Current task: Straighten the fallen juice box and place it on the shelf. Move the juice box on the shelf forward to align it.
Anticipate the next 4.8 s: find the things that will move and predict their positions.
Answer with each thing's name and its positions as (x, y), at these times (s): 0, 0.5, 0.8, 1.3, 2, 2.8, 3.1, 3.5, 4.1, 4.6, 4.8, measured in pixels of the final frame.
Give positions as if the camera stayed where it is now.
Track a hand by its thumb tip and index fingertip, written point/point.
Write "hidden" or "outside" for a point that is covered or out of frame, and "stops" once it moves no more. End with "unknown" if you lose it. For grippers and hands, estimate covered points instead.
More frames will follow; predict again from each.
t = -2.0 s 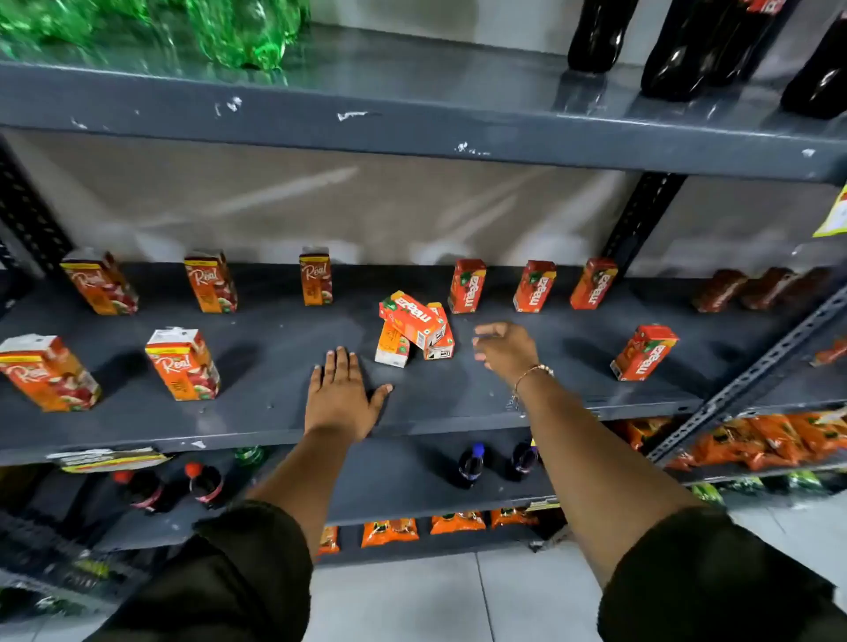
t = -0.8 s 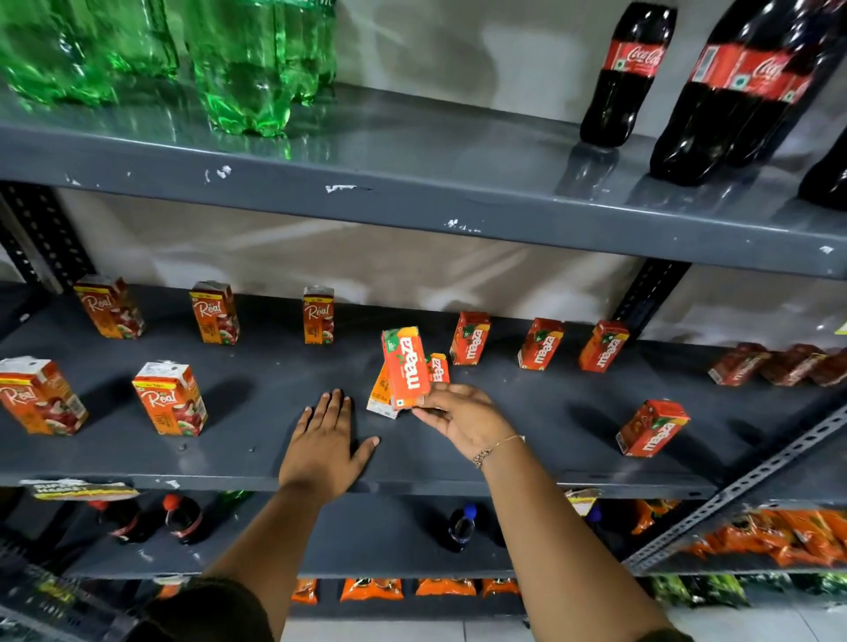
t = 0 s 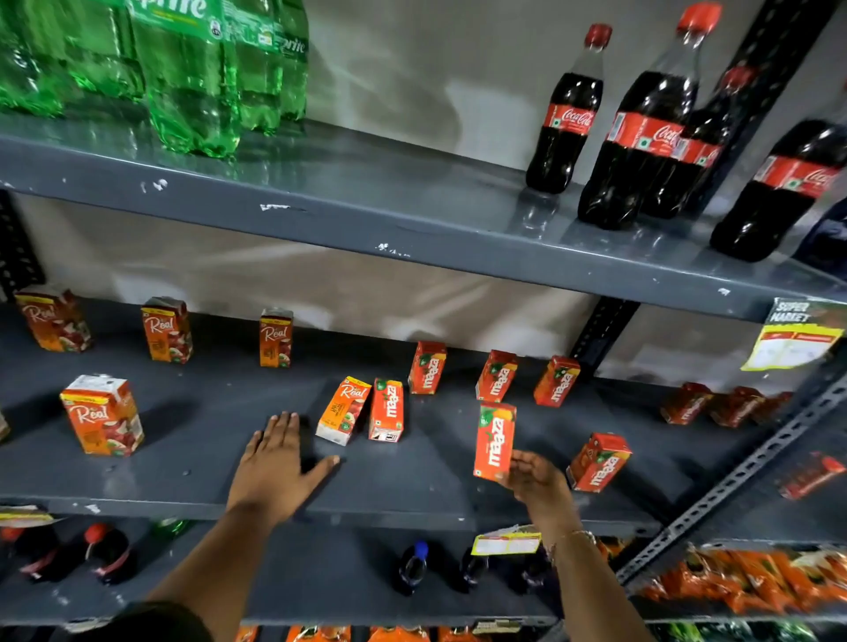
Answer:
red Maaza juice box: (494, 442) (519, 458) stops
red Maaza juice box: (386, 409) (386, 409) (386, 409) (386, 409) (384, 418) (411, 412) (426, 450) (442, 457) stops
left hand: (338, 456)/(297, 408) (338, 455)/(296, 413) (335, 454)/(296, 412) (335, 451)/(296, 407) (336, 450)/(296, 410) (337, 451)/(297, 411) (337, 453)/(298, 412) (335, 452)/(298, 413) (329, 452)/(296, 411) (246, 450)/(215, 405) (228, 444)/(207, 404)
right hand: (493, 476)/(497, 464) (517, 486)/(520, 467) (513, 495)/(524, 504) (374, 417)/(392, 429) (378, 441)/(384, 434) (405, 453)/(417, 424) (426, 497)/(441, 462) (426, 500)/(437, 467) (437, 504)/(458, 503) (331, 412)/(347, 431) (307, 408)/(320, 428)

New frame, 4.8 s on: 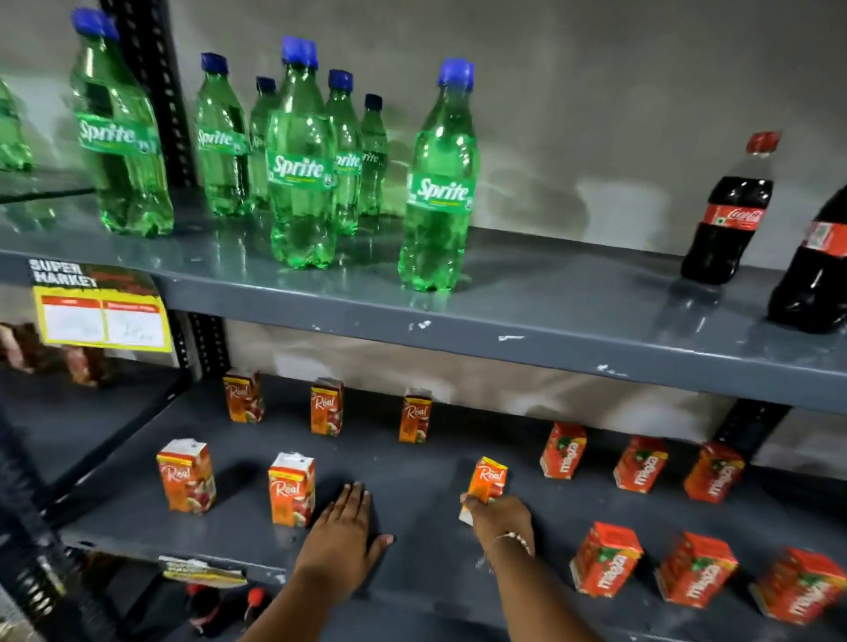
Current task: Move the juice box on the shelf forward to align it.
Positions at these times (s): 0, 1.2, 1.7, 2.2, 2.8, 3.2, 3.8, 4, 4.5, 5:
orange Real juice box: (484, 487) (423, 482) (393, 498) (406, 500) (414, 513) stops
left hand: (400, 528)/(365, 480) (381, 531)/(362, 482) (269, 548)/(239, 559) (288, 522)/(291, 489) (286, 539)/(290, 503) (290, 538)/(291, 501) (193, 549)/(207, 531) (151, 520)/(147, 492) (172, 508)/(183, 478) (171, 507)/(184, 472)
right hand: (460, 492)/(472, 513) (409, 526)/(421, 499) (383, 539)/(392, 507) (391, 539)/(408, 505) (396, 544)/(419, 509) (399, 544)/(422, 509) (341, 544)/(330, 536) (300, 543)/(320, 498) (291, 533)/(299, 496) (285, 526)/(312, 489)

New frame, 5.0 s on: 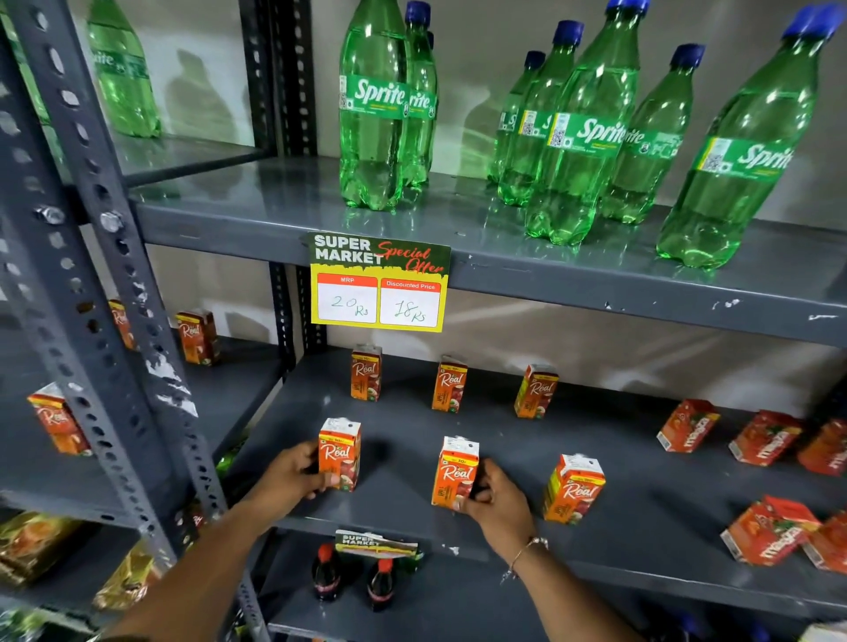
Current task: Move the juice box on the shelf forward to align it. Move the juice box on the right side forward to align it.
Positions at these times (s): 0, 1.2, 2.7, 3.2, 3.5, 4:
red Maaza juice box: (830, 545) (830, 545) outside outside outside (845, 542)
red Maaza juice box: (770, 531) (770, 531) (779, 533) (745, 525) (759, 526) (746, 526)
left hand: (335, 483)/(335, 450) (372, 366)/(369, 344) (780, 571)/(770, 530) (742, 555)/(752, 523) (764, 558)/(756, 524) outside/(804, 515)
right hand: (451, 501)/(464, 466) (604, 381)/(616, 356) outside outside outside outside

